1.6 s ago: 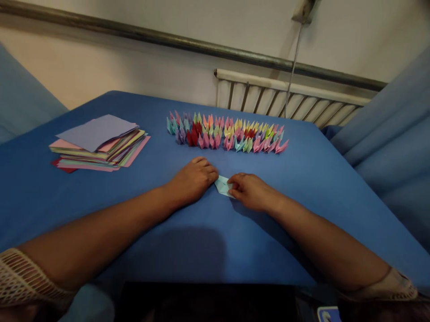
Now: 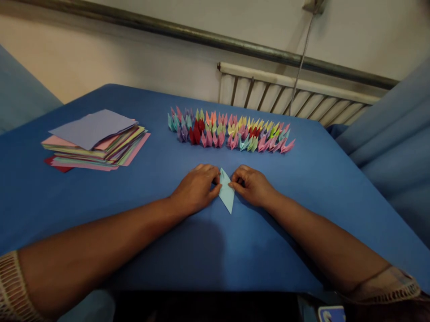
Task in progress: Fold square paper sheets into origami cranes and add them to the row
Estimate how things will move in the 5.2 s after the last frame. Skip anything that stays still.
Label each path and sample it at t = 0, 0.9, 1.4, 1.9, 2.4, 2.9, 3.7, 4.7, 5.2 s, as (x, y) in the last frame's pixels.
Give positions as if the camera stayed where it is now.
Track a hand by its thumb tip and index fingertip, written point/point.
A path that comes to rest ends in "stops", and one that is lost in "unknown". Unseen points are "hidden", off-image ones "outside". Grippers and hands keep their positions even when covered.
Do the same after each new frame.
light blue folded origami paper: (226, 191) (227, 190) (225, 191) (217, 177) (217, 183) (221, 164) (211, 171) (212, 172) (209, 167)
left hand: (220, 185)/(220, 184) (220, 192)/(224, 187) (218, 189)/(222, 184) (220, 174)/(217, 177) (218, 181)/(215, 185) (213, 169)/(214, 163) (210, 162)/(217, 170) (212, 175)/(212, 171) (206, 167)/(202, 166)
right hand: (231, 184)/(233, 185) (228, 183)/(232, 179) (228, 186)/(232, 183) (218, 179)/(224, 176) (219, 181)/(224, 182) (230, 169)/(234, 171) (216, 182)/(222, 178) (219, 176)/(224, 186) (225, 170)/(221, 180)

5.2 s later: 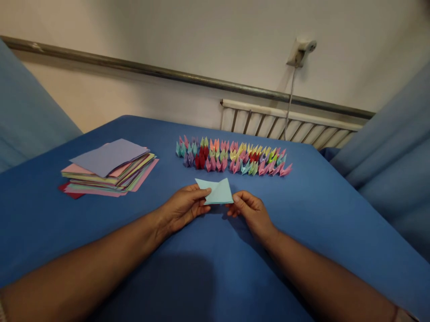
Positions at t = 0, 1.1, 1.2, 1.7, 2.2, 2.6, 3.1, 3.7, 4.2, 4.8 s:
light blue folded origami paper: (217, 192) (221, 200) (224, 205) (229, 207) (224, 207) (223, 212) (222, 211) (231, 198) (227, 206) (225, 214)
left hand: (214, 192)/(210, 190) (221, 197)/(221, 194) (224, 201)/(225, 200) (230, 208)/(232, 205) (224, 197)/(226, 199) (223, 197)/(225, 203) (223, 196)/(221, 203) (217, 186)/(227, 195) (229, 203)/(224, 207) (231, 216)/(225, 213)
right hand: (233, 196)/(229, 205) (234, 204)/(233, 186) (235, 203)/(230, 194) (234, 201)/(235, 202) (238, 194)/(234, 201) (226, 208)/(233, 210) (227, 206)/(231, 209) (236, 193)/(238, 200) (228, 204)/(234, 210) (236, 196)/(238, 204)

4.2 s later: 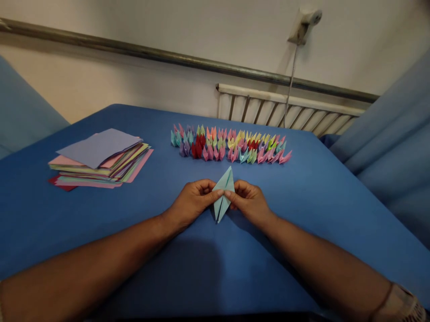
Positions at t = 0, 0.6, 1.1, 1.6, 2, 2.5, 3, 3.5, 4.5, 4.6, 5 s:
light blue folded origami paper: (224, 194) (222, 203) (220, 203) (220, 199) (221, 197) (225, 196) stops
left hand: (226, 192)/(221, 195) (228, 204)/(221, 202) (225, 206)/(219, 204) (216, 201)/(219, 189) (214, 197)/(224, 190) (213, 201)/(225, 199) (221, 201)/(226, 199) (228, 199)/(226, 197) (227, 196)/(222, 199) stops
right hand: (224, 192)/(231, 198) (232, 184)/(235, 192) (242, 176)/(233, 189) (231, 193)/(235, 196) (234, 195)/(235, 196) (250, 192)/(243, 191) (250, 207)/(238, 200) (250, 212)/(236, 203) stops

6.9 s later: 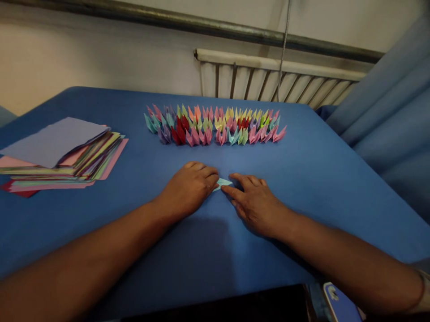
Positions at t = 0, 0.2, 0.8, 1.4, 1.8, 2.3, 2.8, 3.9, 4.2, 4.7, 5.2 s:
light blue folded origami paper: (220, 183) (219, 184) (220, 183) (219, 183) (219, 183) (219, 183) (219, 183) (218, 183) (215, 184) (209, 185) (208, 185)
left hand: (219, 185)/(220, 182) (218, 185)/(219, 181) (217, 185)/(217, 186) (217, 188)/(221, 186) (216, 189)/(219, 186) (219, 190)/(220, 183) (217, 183)/(214, 186) (217, 183)/(214, 186) (211, 183)/(213, 184) (201, 192)/(209, 188) (203, 190)/(204, 191)
right hand: (235, 200)/(222, 187) (234, 200)/(224, 184) (234, 201)/(225, 185) (228, 203)/(226, 183) (232, 199)/(231, 179) (236, 196)/(234, 183) (235, 202)/(227, 188) (230, 206)/(226, 180) (229, 207)/(230, 182) (214, 196)/(211, 188) (214, 188)/(216, 190)

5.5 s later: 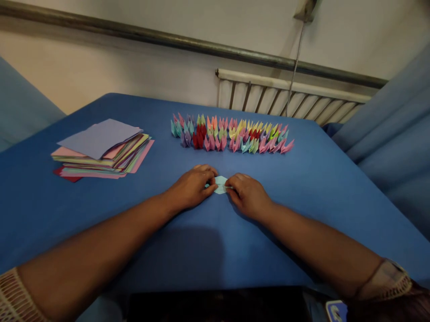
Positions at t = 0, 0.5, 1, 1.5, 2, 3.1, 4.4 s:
left hand: (217, 186)/(215, 188) (216, 185)/(212, 185) (217, 182)/(220, 172) (216, 182)/(218, 179) (216, 182)/(219, 182) (217, 184)/(218, 185) (217, 182)/(218, 179)
right hand: (229, 190)/(224, 189) (229, 197)/(221, 192) (227, 198)/(220, 193) (225, 199)/(219, 193) (227, 199)/(220, 193) (225, 185)/(223, 187) (226, 183)/(226, 179)

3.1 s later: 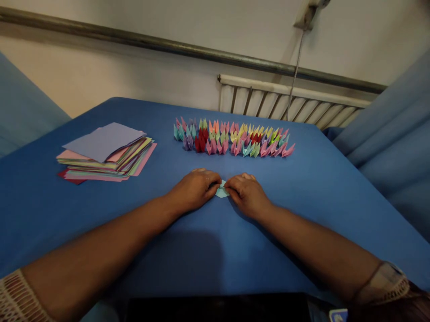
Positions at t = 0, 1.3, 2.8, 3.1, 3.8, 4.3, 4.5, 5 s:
light blue folded origami paper: (222, 190) (222, 189) (221, 178) (222, 185) (224, 188) (219, 187) stops
left hand: (220, 188)/(220, 188) (219, 185)/(220, 183) (214, 180)/(213, 182) (215, 190)/(212, 192) (217, 191)/(217, 191) (214, 184)/(217, 180) (218, 187)/(222, 182) (217, 191)/(221, 189)
right hand: (227, 189)/(225, 191) (228, 187)/(228, 182) (226, 178)/(221, 179) (227, 191)/(223, 188) (234, 193)/(230, 194) (227, 201)/(219, 197) (227, 202)/(218, 196) (228, 205)/(218, 197)

